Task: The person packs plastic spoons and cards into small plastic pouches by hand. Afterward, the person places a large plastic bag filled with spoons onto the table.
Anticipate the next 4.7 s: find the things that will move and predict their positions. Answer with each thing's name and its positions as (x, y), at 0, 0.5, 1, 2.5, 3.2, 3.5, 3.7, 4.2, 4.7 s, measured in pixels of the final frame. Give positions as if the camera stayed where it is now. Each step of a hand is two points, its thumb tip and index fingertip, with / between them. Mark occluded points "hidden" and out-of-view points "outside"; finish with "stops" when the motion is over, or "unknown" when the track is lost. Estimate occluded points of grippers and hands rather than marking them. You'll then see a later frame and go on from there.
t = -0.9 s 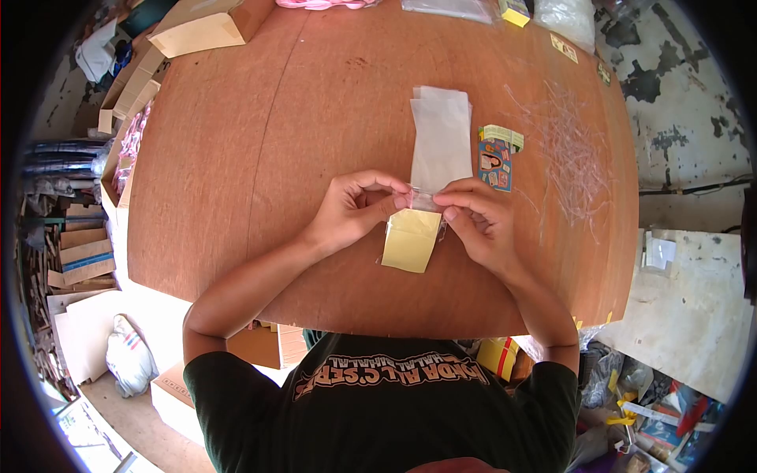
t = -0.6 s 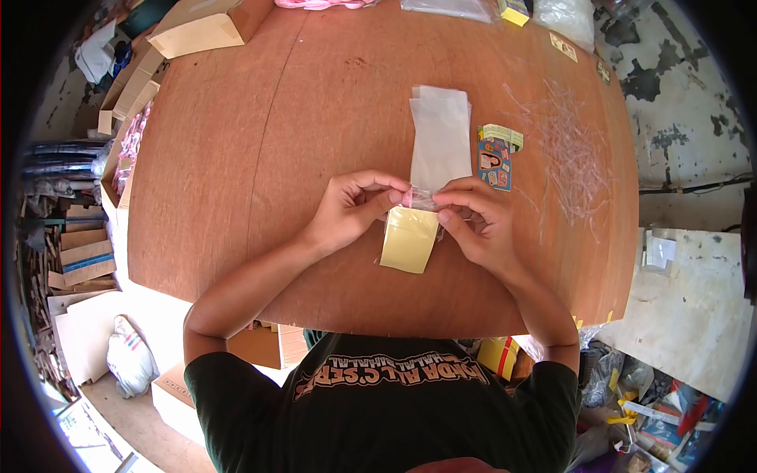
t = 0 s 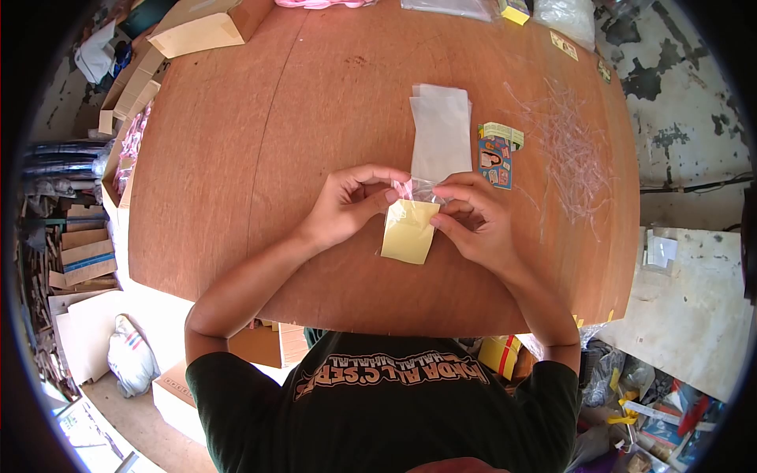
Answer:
clear pouch with yellow card and pink spoon: (410, 225) (412, 225) (410, 236) (141, 345) hidden hidden hidden hidden hidden
large plastic bag of pink spoons: (325, 2) (325, 2) (325, 2) (325, 2) (325, 2) (325, 2) outside outside (297, 43)
left hand: (395, 192)/(407, 178) (399, 210)/(407, 149) (416, 236)/(417, 199) (158, 337)/(147, 343) (248, 24)/outside unknown
right hand: (436, 214)/(435, 190) (439, 214)/(437, 188) (424, 235)/(442, 183) (438, 235)/(440, 199) (413, 263)/(406, 255) (414, 257)/(405, 250) (416, 258)/(405, 246) (409, 256)/(399, 251) (409, 257)/(400, 252)

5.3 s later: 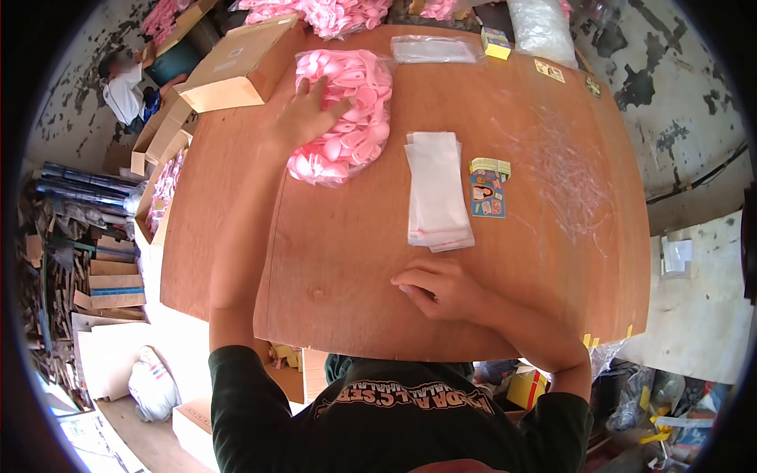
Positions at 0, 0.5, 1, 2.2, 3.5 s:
large plastic bag of pink spoons: (342, 116) (344, 119) (344, 119) (344, 119) (374, 104)
left hand: (350, 100)/(322, 75) (466, 388)/(501, 366) outside/(455, 456) (549, 466)/(579, 445) (363, 57)/(355, 45)
right hand: (406, 281)/(398, 279) (405, 284)/(399, 280) (405, 283)/(398, 278) (407, 287)/(401, 285) (417, 81)/(433, 70)

